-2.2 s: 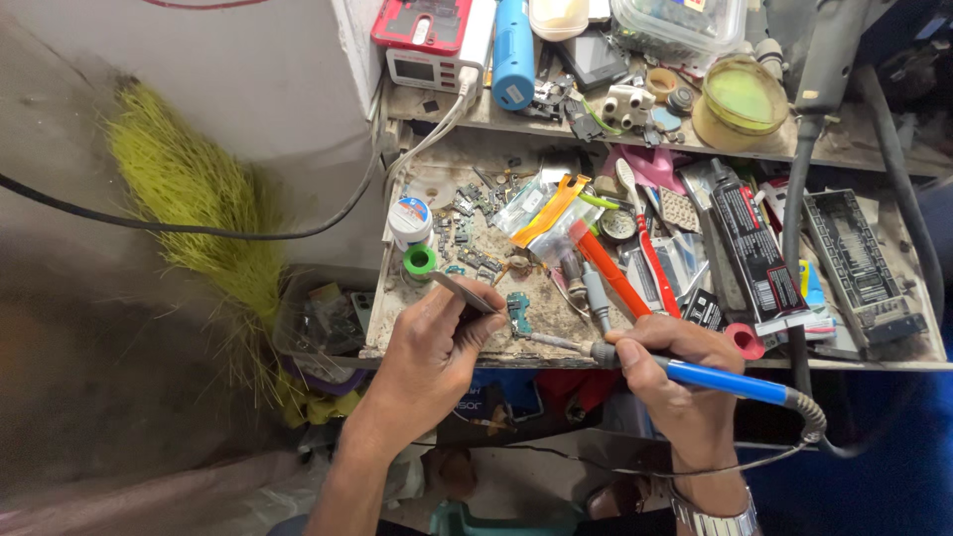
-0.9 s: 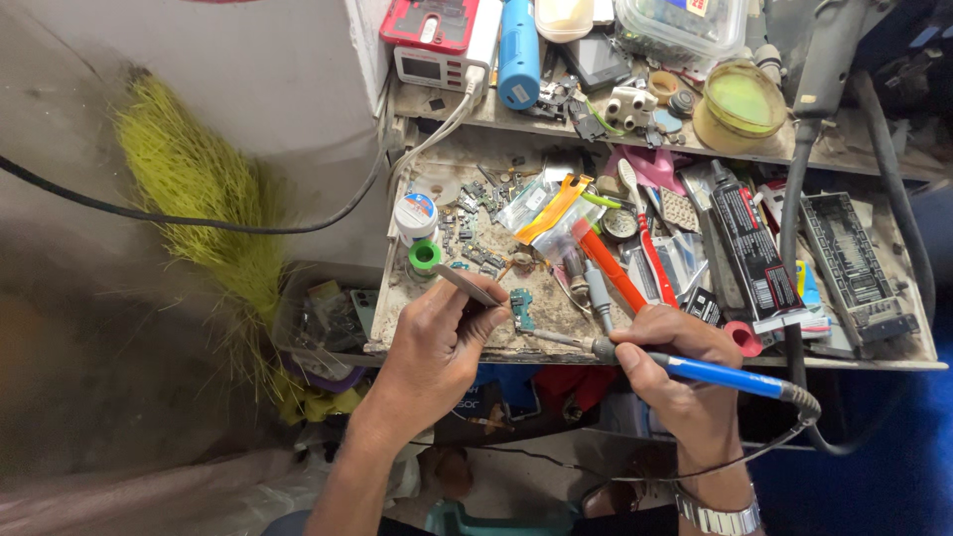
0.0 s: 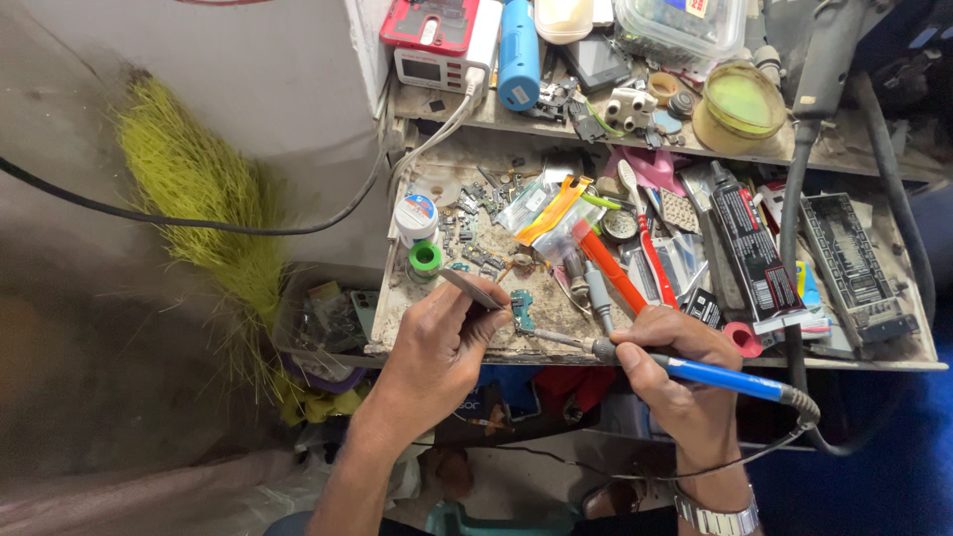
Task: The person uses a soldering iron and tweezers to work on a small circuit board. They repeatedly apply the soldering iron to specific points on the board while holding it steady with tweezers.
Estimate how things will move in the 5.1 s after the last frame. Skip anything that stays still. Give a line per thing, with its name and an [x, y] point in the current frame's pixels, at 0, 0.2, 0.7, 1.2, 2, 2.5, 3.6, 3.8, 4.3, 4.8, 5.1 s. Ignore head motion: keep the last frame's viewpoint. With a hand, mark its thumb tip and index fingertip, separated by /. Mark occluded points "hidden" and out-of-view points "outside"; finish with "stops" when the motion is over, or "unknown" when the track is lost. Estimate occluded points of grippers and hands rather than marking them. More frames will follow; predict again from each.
blue soldering iron: [679, 369] [680, 369] [683, 363] [679, 365] [673, 363] [676, 366] [673, 349] stops
metal tweezers: [475, 290] [460, 293] hidden hidden [429, 295] [461, 310] stops
left hand: [506, 316]/[499, 300] [513, 308]/[504, 291] [503, 514]/[526, 496] [492, 534]/[534, 497] [464, 287]/[470, 286] [500, 322]/[490, 306] stops
right hand: [624, 349]/[622, 337] [624, 347]/[623, 337] [630, 346]/[626, 338] [628, 349]/[625, 339] [619, 351]/[615, 337] [617, 351]/[618, 337] [624, 331]/[618, 318] stops

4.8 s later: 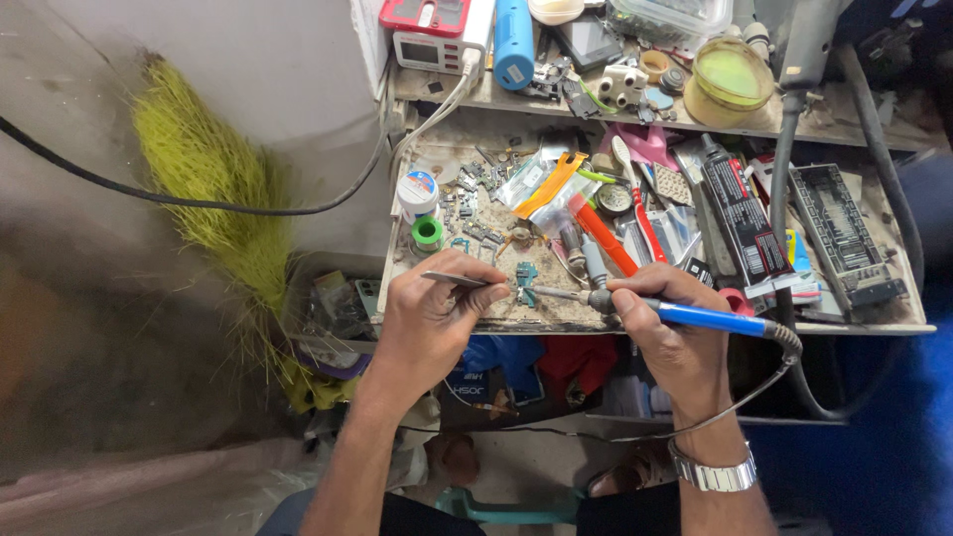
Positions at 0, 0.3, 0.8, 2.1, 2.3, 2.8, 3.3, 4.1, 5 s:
right hand: [621, 298]/[614, 289] [620, 295]/[613, 286] [622, 303]/[616, 294] [619, 301]/[616, 294] [617, 301]/[614, 295] [625, 295]/[619, 288] [624, 286]/[617, 283] [623, 286]/[618, 287] [631, 278]/[624, 285]

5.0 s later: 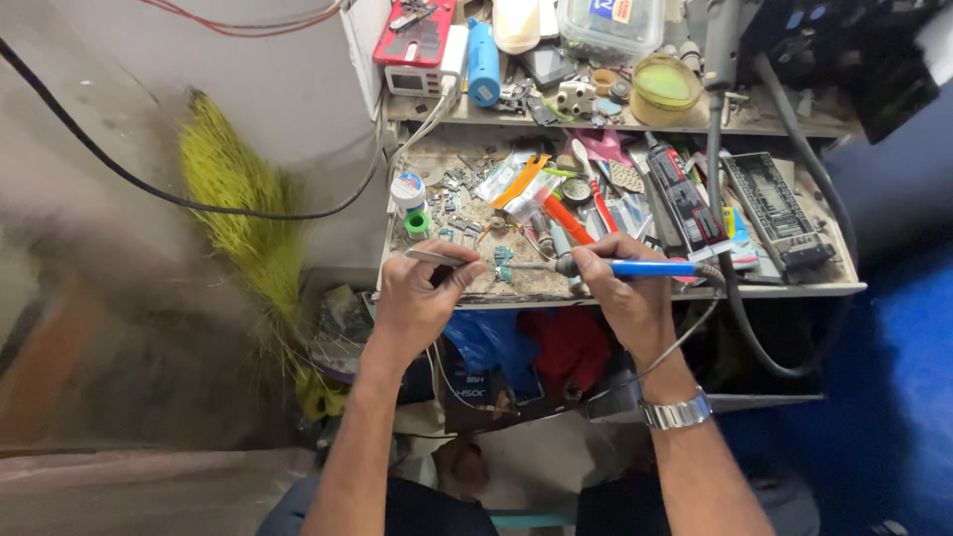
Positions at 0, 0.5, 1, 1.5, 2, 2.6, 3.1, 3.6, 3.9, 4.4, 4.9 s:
blue soldering iron: [618, 268] [618, 273] [612, 289] [613, 291] [615, 290] [617, 291] [614, 289] [619, 285] [615, 281] stops
right hand: [581, 255]/[578, 263] [580, 266]/[573, 262] [573, 282]/[571, 273] [573, 282]/[570, 273] [575, 282]/[572, 272] [581, 280]/[577, 273] [576, 280]/[573, 274] [585, 274]/[580, 269] [580, 268]/[576, 265] stops

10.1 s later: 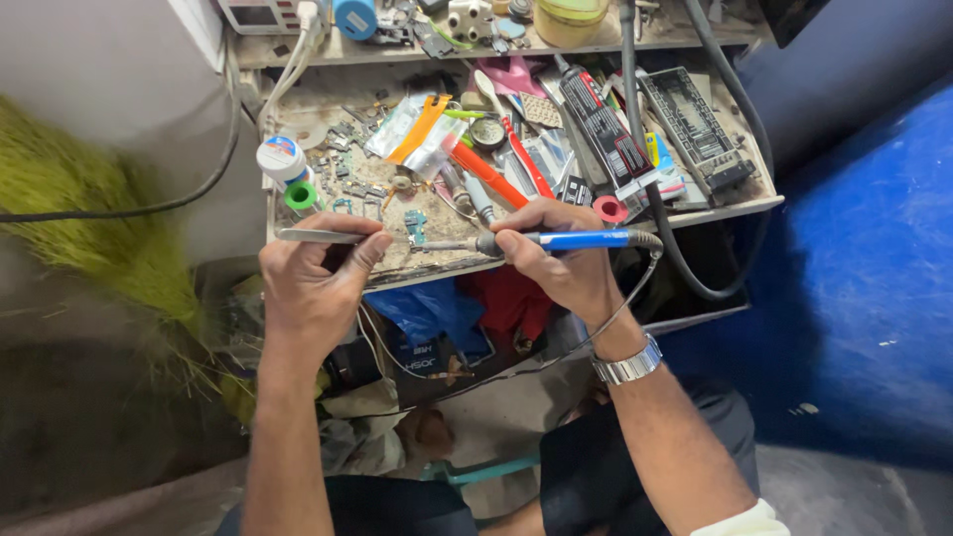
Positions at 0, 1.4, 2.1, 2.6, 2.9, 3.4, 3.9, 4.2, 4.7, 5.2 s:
blue soldering iron: [542, 241] [534, 278] [545, 226] [546, 229] [552, 237] [549, 244] [549, 244] [547, 244] [550, 237] [548, 235]
right hand: [500, 234]/[499, 227] [489, 260]/[495, 236] [507, 216]/[498, 215] [507, 218]/[500, 216] [514, 229]/[506, 227] [510, 237]/[505, 233] [507, 238]/[504, 232] [507, 239]/[503, 234] [511, 229]/[506, 223] [510, 223]/[503, 218]

